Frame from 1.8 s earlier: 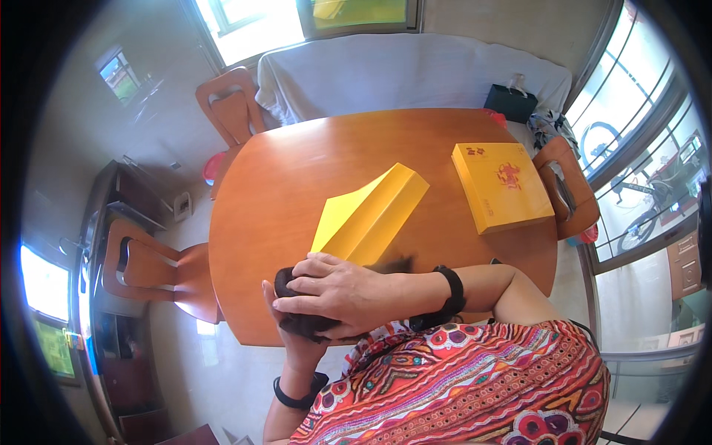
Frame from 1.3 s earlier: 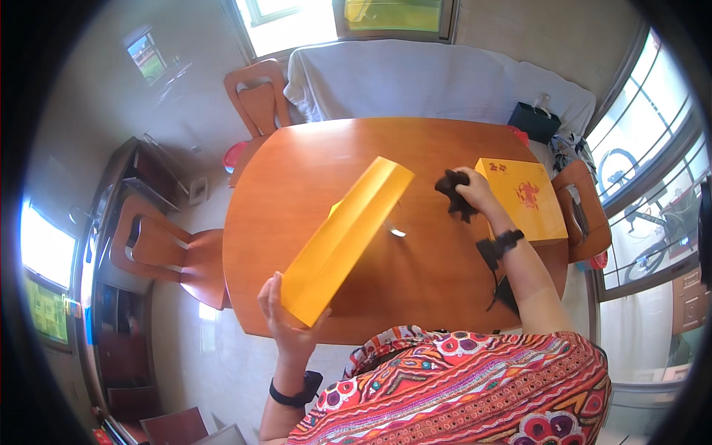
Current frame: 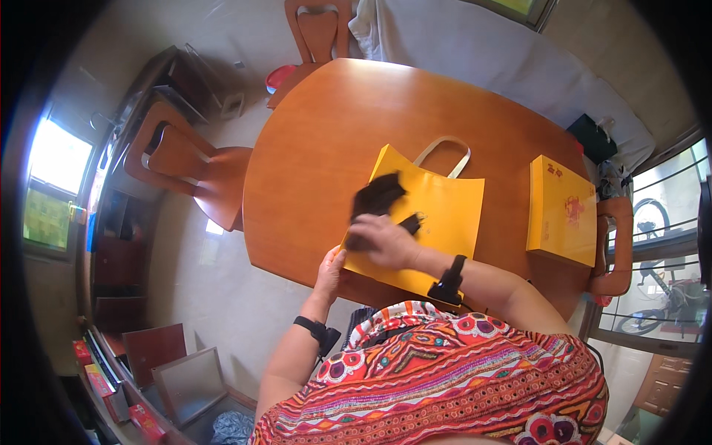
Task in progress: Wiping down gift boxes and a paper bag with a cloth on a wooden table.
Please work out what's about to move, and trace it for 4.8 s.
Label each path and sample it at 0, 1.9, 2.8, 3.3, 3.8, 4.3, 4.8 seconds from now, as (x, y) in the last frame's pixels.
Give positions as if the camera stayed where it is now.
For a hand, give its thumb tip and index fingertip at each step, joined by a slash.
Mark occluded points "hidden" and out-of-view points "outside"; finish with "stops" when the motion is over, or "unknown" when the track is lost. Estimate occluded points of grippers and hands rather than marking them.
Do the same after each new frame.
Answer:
yellow paper bag with handles: (428, 217) (371, 215) (385, 216) (369, 224) (350, 159) (351, 213) (362, 202)
dark cloth: (377, 207) (450, 198) (392, 217) (476, 182) (371, 205) (384, 232) (402, 257)
left hand: (342, 249)/(347, 244) (394, 289)/(394, 259) (320, 265)/(325, 256) (303, 257)/(311, 253) (310, 213)/(321, 207) (299, 241)/(305, 238) (306, 235)/(309, 238)
right hand: (376, 244)/(359, 224) (449, 188)/(453, 178) (417, 229)/(392, 193) (481, 163)/(481, 152) (369, 251)/(357, 213) (386, 258)/(378, 227) (420, 279)/(398, 269)

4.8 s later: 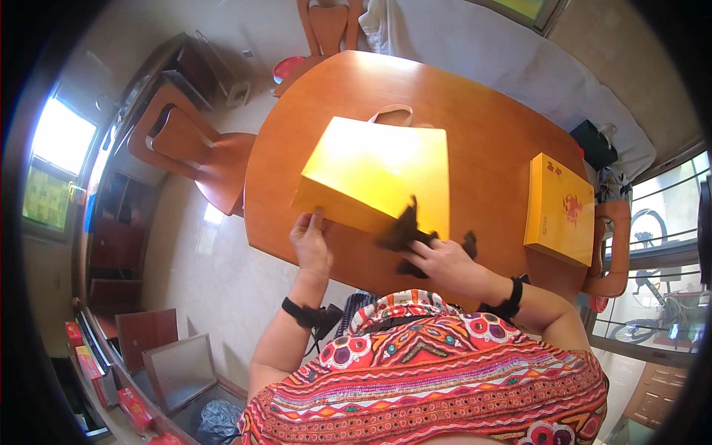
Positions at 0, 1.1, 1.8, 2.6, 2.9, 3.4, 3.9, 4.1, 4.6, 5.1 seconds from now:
yellow paper bag with handles: (378, 178) (315, 168) (270, 215) stops
yellow gift box with red print: (561, 209) (579, 200) (561, 192) outside outside (417, 250) (410, 196) (409, 221) (408, 207) (403, 212)
dark cloth: (413, 239) (564, 197) (578, 197) (487, 412) (440, 419) (340, 229) (447, 153) (455, 181) (391, 237) (423, 203)
left hand: (316, 205)/(319, 208) (291, 207)/(275, 198) (403, 208)/(397, 187) outside/(380, 426) outside/(342, 425) (370, 265)/(349, 239) (372, 211)/(348, 189) (373, 229)/(350, 207) (348, 215)/(355, 211) (356, 216)/(350, 206)
right hand: (429, 265)/(408, 251) (569, 207)/(583, 199) (581, 203)/(595, 197) (488, 424)/(516, 409) (448, 433)/(468, 417) (347, 247)/(341, 221) (442, 148)/(447, 134) (449, 200)/(457, 177) (387, 267)/(370, 248) (429, 240)/(430, 214)

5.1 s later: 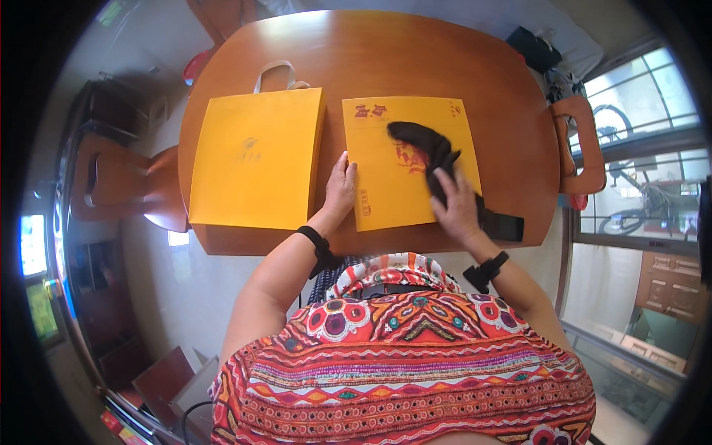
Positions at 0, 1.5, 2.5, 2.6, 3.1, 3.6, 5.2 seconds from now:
yellow gift box with red print: (408, 162) (410, 156) (399, 144) (397, 142) (407, 150) (414, 147) (441, 106)
dark cloth: (432, 156) (367, 192) (346, 213) (345, 209) (379, 213) (357, 186) (512, 148)
left hand: (353, 160)/(347, 149) (369, 155)/(342, 135) (341, 187)/(317, 157) (333, 184)/(307, 161) (390, 195)/(396, 194) (356, 136)/(344, 120) (338, 138)/(344, 143)
right hand: (433, 198)/(439, 168) (410, 166)/(419, 133) (426, 169)/(435, 141) (423, 174)/(433, 147) (380, 217)/(378, 169) (364, 204)/(346, 186) (513, 130)/(494, 102)

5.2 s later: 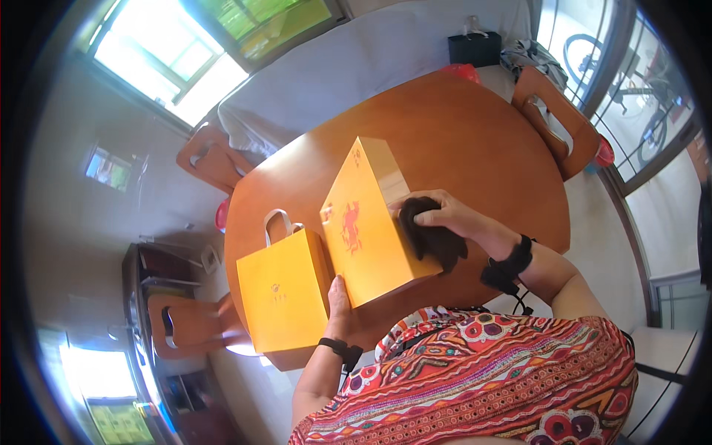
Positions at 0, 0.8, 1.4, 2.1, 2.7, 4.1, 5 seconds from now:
yellow gift box with red print: (373, 222) (317, 248) (330, 255) (322, 241) (318, 283) (338, 264) (359, 259)
dark cloth: (429, 231) (310, 287) (300, 186) (359, 257) (369, 244) (340, 230) (425, 201)
left hand: (336, 272)/(345, 269) (363, 325)/(293, 297) (371, 305)/(305, 276) (322, 301)/(285, 276) (315, 343)/(284, 322) (325, 313)/(295, 302) (349, 318)/(317, 291)
right hand: (417, 220)/(394, 204) (319, 305)/(282, 275) (299, 185)/(289, 162) (349, 243)/(339, 218) (352, 225)/(353, 216) (343, 244)/(332, 222) (427, 211)/(420, 184)

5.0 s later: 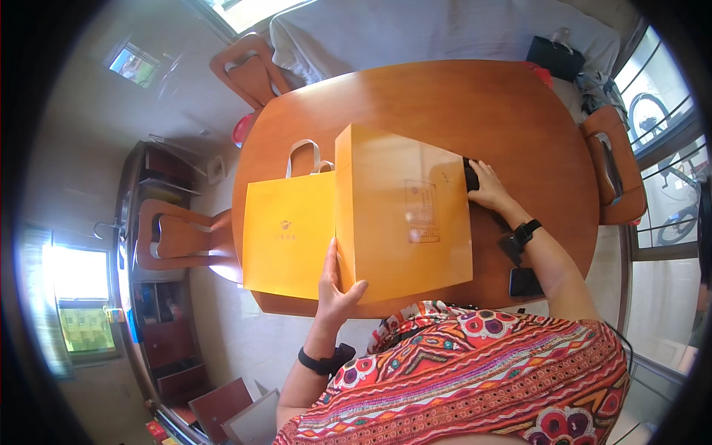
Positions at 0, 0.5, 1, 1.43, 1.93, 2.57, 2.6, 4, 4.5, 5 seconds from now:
yellow paper bag with handles: (289, 234) (289, 234) (289, 234) (289, 234) (289, 234) (289, 234) (289, 234) (289, 234) (289, 234) (301, 250)
yellow gift box with red print: (400, 217) (422, 218) (406, 227) (406, 232) (400, 242) (407, 215) (409, 215) (378, 260) (384, 273) (384, 273)
dark cloth: (471, 178) (495, 214) (495, 214) (495, 214) (484, 217) (305, 289) (308, 286) (425, 241) (451, 275) (449, 280)
left hand: (364, 279)/(333, 237) (367, 304)/(341, 243) (375, 285)/(363, 261) (361, 290)/(314, 248) (349, 304)/(299, 254) (353, 293)/(290, 247) (354, 290)/(291, 247) (325, 317)/(271, 275) (303, 315)/(273, 287) (277, 301)/(248, 305)
right hand: (470, 189)/(471, 159) (481, 150)/(472, 153) (459, 169)/(458, 147) (482, 156)/(482, 132) (493, 194)/(497, 180) (326, 305)/(296, 275) (321, 306)/(291, 276) (458, 210)/(438, 212) (455, 245)/(457, 239) (456, 247)/(460, 238)

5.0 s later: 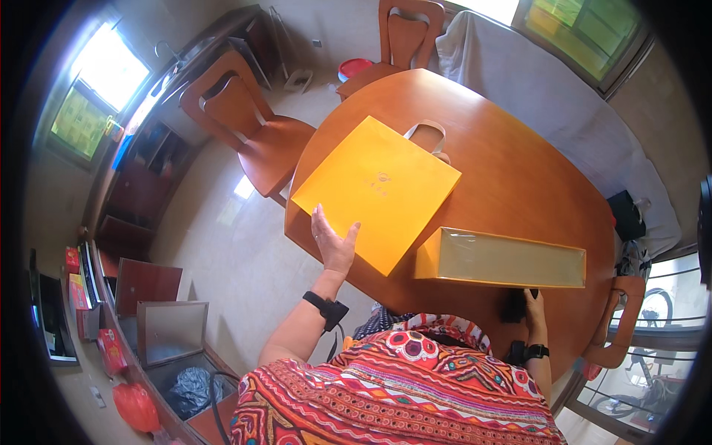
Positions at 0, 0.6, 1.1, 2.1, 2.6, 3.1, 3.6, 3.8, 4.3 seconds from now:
yellow paper bag with handles: (377, 192) (376, 210) (378, 219) (352, 237) (337, 206) (337, 175) stops
left hand: (356, 222)/(318, 203) (351, 258)/(335, 241) (310, 218)/(297, 216) (294, 243)/(294, 242) (273, 238)/(279, 230) (323, 244)/(299, 223) (333, 246)/(303, 219) (334, 246)/(303, 219) (335, 243)/(298, 213)

